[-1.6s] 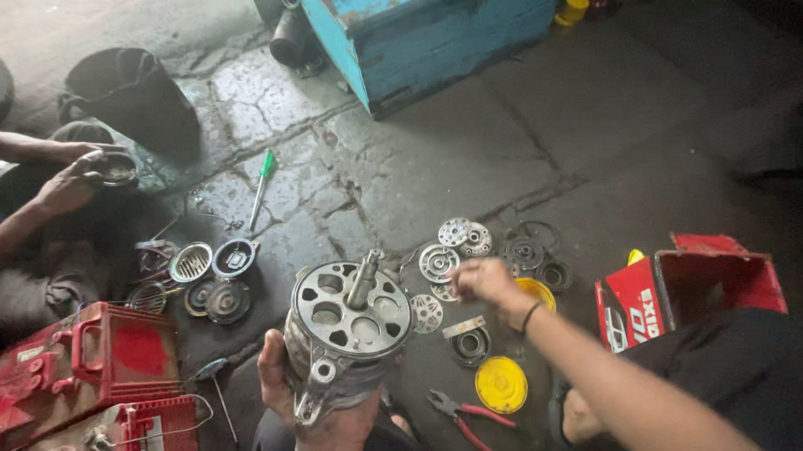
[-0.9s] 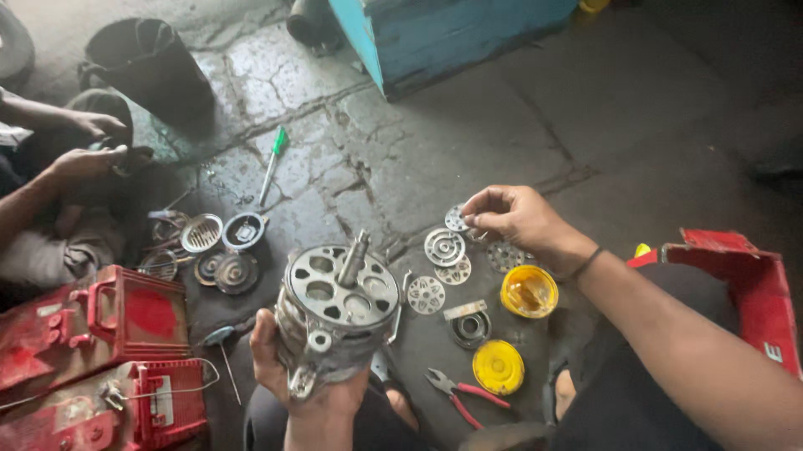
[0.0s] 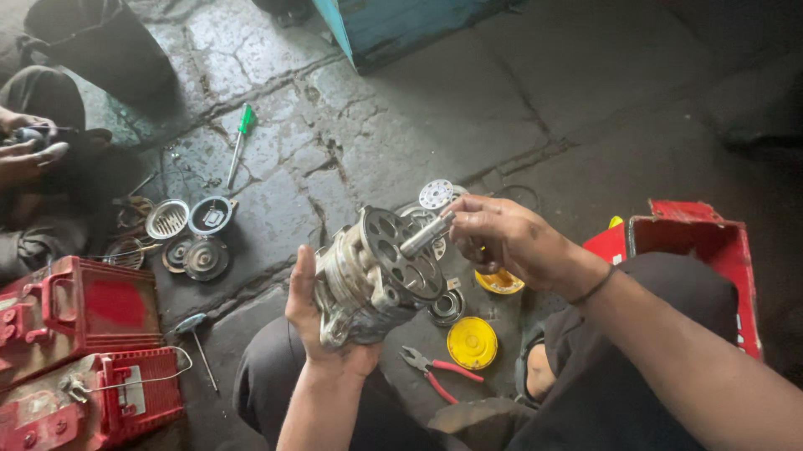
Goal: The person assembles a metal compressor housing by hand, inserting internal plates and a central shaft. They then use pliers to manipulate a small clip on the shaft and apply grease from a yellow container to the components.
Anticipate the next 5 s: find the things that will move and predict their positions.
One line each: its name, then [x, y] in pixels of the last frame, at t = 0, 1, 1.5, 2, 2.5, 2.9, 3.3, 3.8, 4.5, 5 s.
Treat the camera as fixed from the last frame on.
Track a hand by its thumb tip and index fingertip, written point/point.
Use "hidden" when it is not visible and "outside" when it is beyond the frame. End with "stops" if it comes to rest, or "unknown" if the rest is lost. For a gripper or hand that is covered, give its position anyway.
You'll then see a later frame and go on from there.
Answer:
metal compressor housing with central shaft: [374, 273] [307, 277] [302, 274] [294, 274] [361, 282] [389, 291] [377, 282] [368, 281] [376, 279] [368, 285]
left hand: [299, 251]/[362, 230] [315, 266]/[363, 251] [291, 262]/[338, 244] [275, 268]/[323, 244] [293, 259]/[329, 248] [354, 261]/[393, 249] [344, 258]/[384, 247] [329, 254]/[368, 246] [341, 270]/[347, 229] [328, 254]/[374, 247]
right hand: [462, 217]/[447, 227] [695, 148]/[697, 122] [664, 335]/[662, 336] [688, 290]/[689, 289] [462, 250]/[447, 184] [441, 342]/[401, 225] [437, 303]/[423, 234] [431, 260]/[444, 259] [436, 250]/[445, 279] [430, 279]/[440, 260]

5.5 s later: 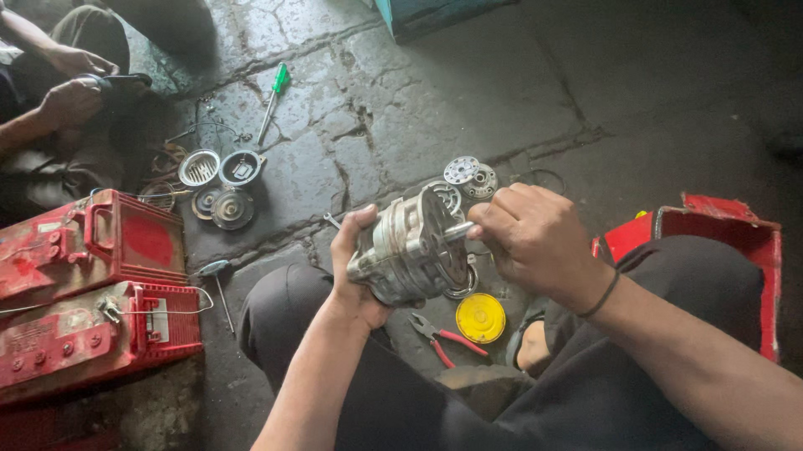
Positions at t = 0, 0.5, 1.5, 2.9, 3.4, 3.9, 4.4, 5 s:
metal compressor housing with central shaft: [412, 248] [407, 239] [460, 239] [425, 190] [429, 192] [434, 188] [441, 198] [439, 203]
left hand: [366, 206]/[420, 215] [364, 201]/[416, 212] [337, 165]/[407, 162] [399, 175]/[411, 158] [405, 175]/[415, 162] [408, 174]/[411, 158] [394, 173]/[409, 159] [386, 172]/[411, 165]
right hand: [467, 232]/[475, 218] [468, 211]/[473, 206] [533, 246]/[472, 171] [472, 167]/[441, 156] [465, 176]/[445, 160] [470, 174]/[448, 150] [481, 158]/[452, 159] [470, 174]/[451, 162]

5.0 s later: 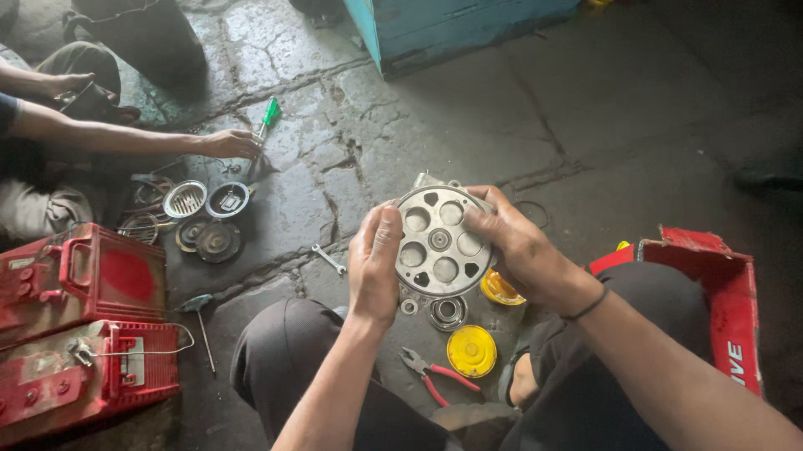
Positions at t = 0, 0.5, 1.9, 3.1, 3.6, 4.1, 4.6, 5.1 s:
metal compressor housing with central shaft: [439, 241] [450, 236] [455, 232] [395, 236] [493, 264] [466, 231] [444, 203] [438, 240]
left hand: [388, 212]/[410, 203] [402, 208]/[416, 205] [414, 199]/[451, 199] [499, 279]/[512, 281] [475, 267]/[475, 254] [481, 238]/[434, 214] [455, 225]/[398, 205] [431, 242]/[389, 224]
right hand: [469, 213]/[449, 199] [465, 249]/[454, 203] [484, 225]/[485, 196] [403, 177]/[416, 180] [498, 274]/[487, 247] [395, 247]/[395, 236] [421, 235]/[422, 234] [445, 215]/[430, 221]

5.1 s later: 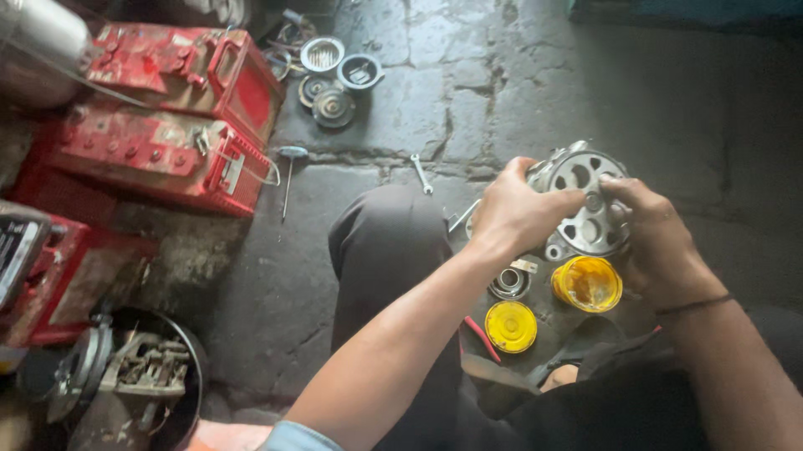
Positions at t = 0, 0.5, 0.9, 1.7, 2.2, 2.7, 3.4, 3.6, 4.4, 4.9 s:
metal compressor housing with central shaft: [580, 203] [587, 199] [588, 201] [575, 205] [589, 201] [596, 185] [581, 164] [600, 172] [591, 190] [568, 191]
left hand: [577, 200]/[527, 164] [583, 193]/[552, 166] [580, 198]/[556, 167] [570, 202]/[550, 165] [584, 196]/[564, 157] [584, 174]/[575, 147] [551, 143]/[573, 146] [578, 138]/[595, 160] [548, 119]/[621, 133] [535, 128]/[588, 130]
right hand: [605, 179]/[580, 179] [614, 180]/[601, 178] [617, 180]/[598, 177] [604, 185]/[597, 181] [620, 177]/[612, 174] [651, 167]/[625, 167] [677, 148]/[648, 161] [679, 151]/[665, 151] [747, 188]/[775, 149] [675, 182]/[646, 186]

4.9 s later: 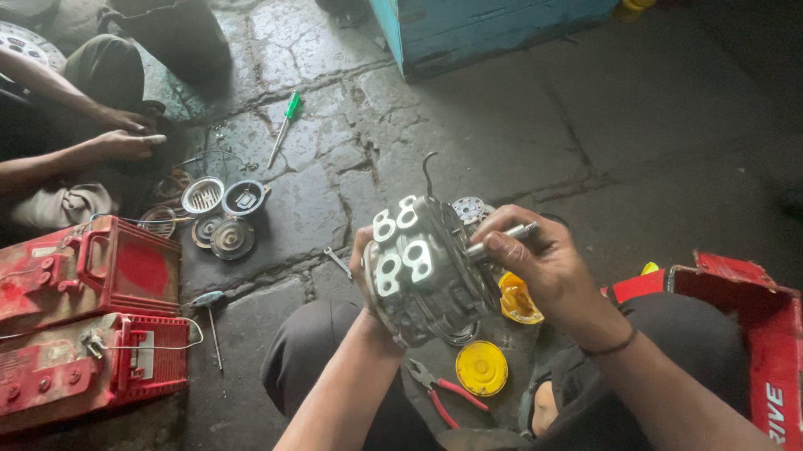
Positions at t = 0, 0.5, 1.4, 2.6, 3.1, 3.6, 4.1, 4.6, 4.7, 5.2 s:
metal compressor housing with central shaft: [424, 271] [416, 267] [421, 261] [414, 259] [412, 248] [422, 256] [426, 253] [417, 248] stops
left hand: [379, 224]/[421, 210] [370, 211]/[411, 211] [373, 212]/[422, 217] [358, 212]/[414, 212] [347, 215]/[409, 205] [366, 204]/[421, 214] [376, 234]/[414, 222] [375, 226]/[405, 218] stops
right hand: [490, 240]/[477, 245] [498, 242]/[481, 240] [493, 233]/[493, 248] [485, 229]/[491, 261] [469, 271]/[467, 189] [459, 279]/[437, 218] [453, 295]/[463, 198] [459, 315]/[454, 248] [459, 309]/[456, 249] [453, 306]/[452, 254]

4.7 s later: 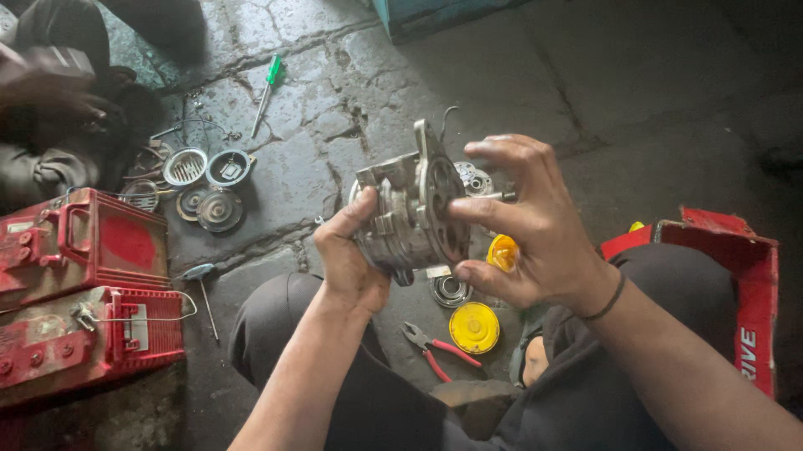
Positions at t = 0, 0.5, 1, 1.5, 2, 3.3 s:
metal compressor housing with central shaft: [408, 210] [407, 212] [412, 214] [440, 214] stops
left hand: [365, 193]/[397, 185] [364, 194]/[395, 187] [370, 195]/[402, 188] [367, 178]/[417, 172] [383, 169]/[427, 186] [431, 189]/[422, 170]
right hand: [456, 276]/[453, 214] [450, 273]/[449, 220] [466, 262]/[463, 217] [478, 197]/[443, 202] [475, 185]/[456, 178] [464, 195]/[460, 157]

